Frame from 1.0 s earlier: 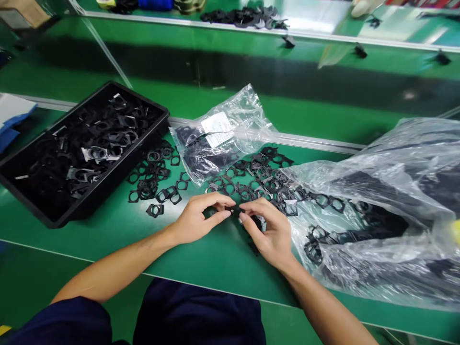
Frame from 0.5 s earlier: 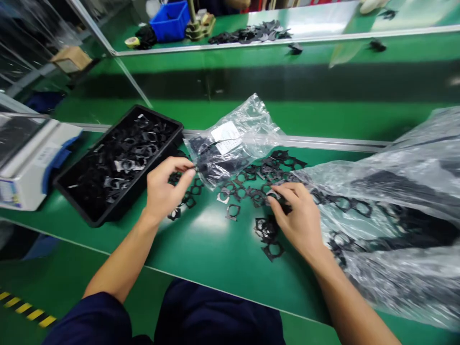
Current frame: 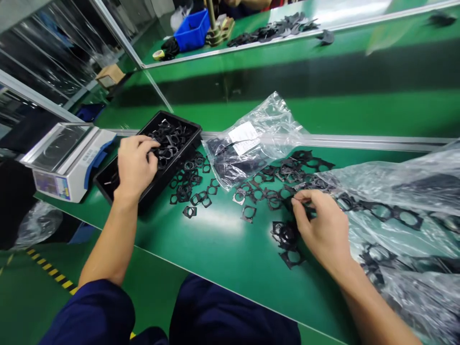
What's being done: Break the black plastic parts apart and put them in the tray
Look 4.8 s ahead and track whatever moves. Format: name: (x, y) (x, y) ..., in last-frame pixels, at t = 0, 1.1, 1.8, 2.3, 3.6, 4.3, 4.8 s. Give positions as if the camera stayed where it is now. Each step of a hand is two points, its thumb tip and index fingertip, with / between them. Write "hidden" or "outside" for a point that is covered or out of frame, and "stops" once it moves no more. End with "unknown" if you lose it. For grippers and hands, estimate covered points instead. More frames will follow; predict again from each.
black plastic ring frame: (293, 203) (267, 219) (264, 211) (267, 214) (261, 216) stops
left hand: (155, 152)/(163, 147) (265, 218)/(265, 218) (253, 212)/(259, 211) (257, 217)/(266, 213) (252, 212)/(257, 212) (254, 215)/(255, 214) (256, 213)/(256, 212)
right hand: (295, 199)/(292, 201) (264, 215)/(270, 216) (267, 211)/(270, 209) (267, 214)/(268, 210) (267, 215)/(270, 215) (268, 219)/(267, 221) (266, 218)/(265, 217)

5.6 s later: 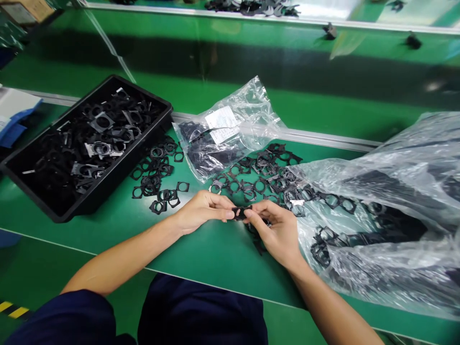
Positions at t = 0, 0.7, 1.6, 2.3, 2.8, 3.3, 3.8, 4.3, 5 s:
black plastic ring frame: (241, 213) (243, 207) (240, 207) (236, 204) (237, 208) stops
left hand: (239, 215)/(235, 213) (239, 213)/(235, 205) (238, 208)/(234, 203) (237, 201)/(230, 199) (238, 206)/(230, 203) (238, 208)/(233, 202) (237, 210)/(233, 204) (237, 216)/(235, 209) (238, 214)/(235, 208)
right hand: (242, 209)/(249, 215) (246, 205)/(252, 212) (244, 207)/(247, 215) (235, 212)/(237, 205) (241, 209)/(240, 214) (241, 211)/(239, 215) (241, 210)/(240, 221) (241, 208)/(243, 224) (242, 208)/(237, 213)

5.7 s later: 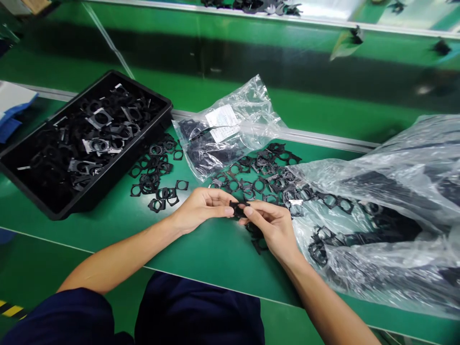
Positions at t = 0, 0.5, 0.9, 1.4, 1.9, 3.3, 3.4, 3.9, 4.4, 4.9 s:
black plastic ring frame: (239, 210) (237, 208) (238, 211) (235, 208) (238, 209) (240, 204) (238, 206) (237, 209) (192, 177) hidden
left hand: (238, 211)/(237, 203) (237, 209)/(234, 205) (238, 212)/(231, 208) (238, 207)/(233, 205) (239, 214)/(231, 207) (237, 203)/(234, 198) (233, 204)/(231, 199) (226, 204)/(226, 208) (191, 176)/(196, 177) (120, 145)/(132, 143)
right hand: (243, 206)/(241, 208) (241, 208)/(238, 211) (237, 210)/(236, 213) (239, 207)/(238, 211) (238, 209)/(238, 211) (244, 205)/(243, 203) (243, 209)/(244, 206) (242, 213)/(245, 206) (252, 201)/(244, 198) (254, 197)/(247, 195)

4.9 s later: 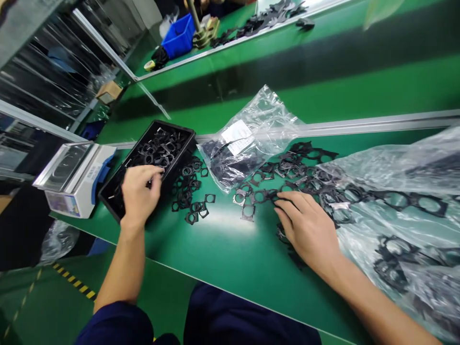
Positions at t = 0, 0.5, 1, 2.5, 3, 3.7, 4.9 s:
black plastic ring frame: (273, 196) (271, 206) (264, 212) (263, 219) (264, 218) (260, 216) (259, 216)
small black plastic frame: hidden (218, 194) (261, 213) (262, 219) (262, 218) (258, 216) (258, 216)
left hand: (160, 174)/(168, 171) (217, 191)/(219, 190) (255, 218)/(258, 219) (260, 225)/(266, 215) (260, 225)/(266, 216) (254, 215)/(252, 213) (250, 214)/(255, 211)
right hand: (278, 207)/(272, 205) (280, 201)/(277, 207) (265, 217)/(267, 210) (264, 222)/(263, 210) (266, 214)/(263, 211) (266, 218)/(262, 212) (264, 221)/(262, 215)

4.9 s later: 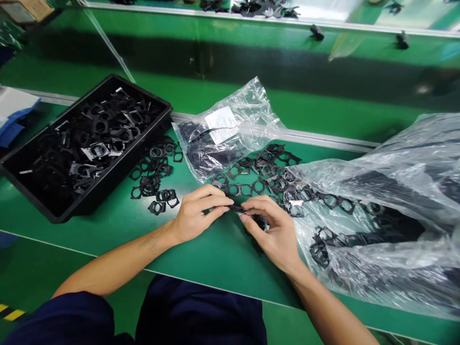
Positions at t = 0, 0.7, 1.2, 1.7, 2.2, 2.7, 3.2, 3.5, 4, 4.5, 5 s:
left hand: (228, 205)/(234, 203) (232, 208)/(231, 206) (237, 209)/(232, 208) (239, 217)/(236, 213) (236, 213)/(233, 209) (234, 207)/(230, 207) (235, 199)/(223, 199) (237, 206)/(231, 204) (238, 208)/(234, 205) (236, 210)/(231, 204) (236, 214)/(233, 210)
right hand: (241, 212)/(240, 207) (240, 212)/(240, 212) (239, 210)/(244, 213) (241, 209)/(248, 218) (240, 210)/(249, 219) (240, 208)/(240, 212) (230, 217)/(233, 207) (240, 209)/(242, 216) (242, 208)/(240, 212) (241, 211)/(237, 225) (240, 208)/(242, 227)

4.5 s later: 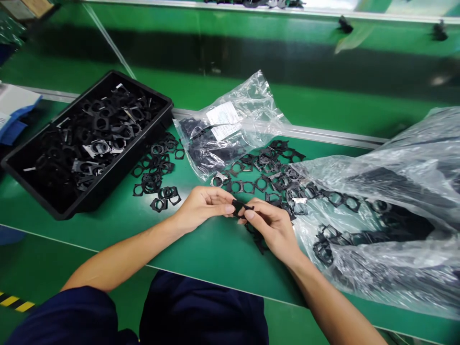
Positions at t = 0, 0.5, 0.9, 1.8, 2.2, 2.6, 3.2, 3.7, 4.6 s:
small black plastic frame: hidden hidden hidden hidden hidden hidden hidden (169, 190) (241, 210)
left hand: (239, 208)/(233, 202) (238, 211)/(236, 207) (239, 214)/(237, 210) (235, 202)/(233, 202) (230, 204)/(232, 207) (233, 207)/(243, 208) (101, 121)/(107, 117) (169, 191)/(169, 186) (242, 219)/(244, 205)
right hand: (243, 208)/(240, 223) (243, 206)/(245, 225) (243, 206)/(239, 207) (241, 209)/(241, 204) (246, 213)/(247, 207) (243, 211)/(244, 213) (243, 205)/(238, 210) (249, 204)/(235, 196) (251, 200)/(247, 202)

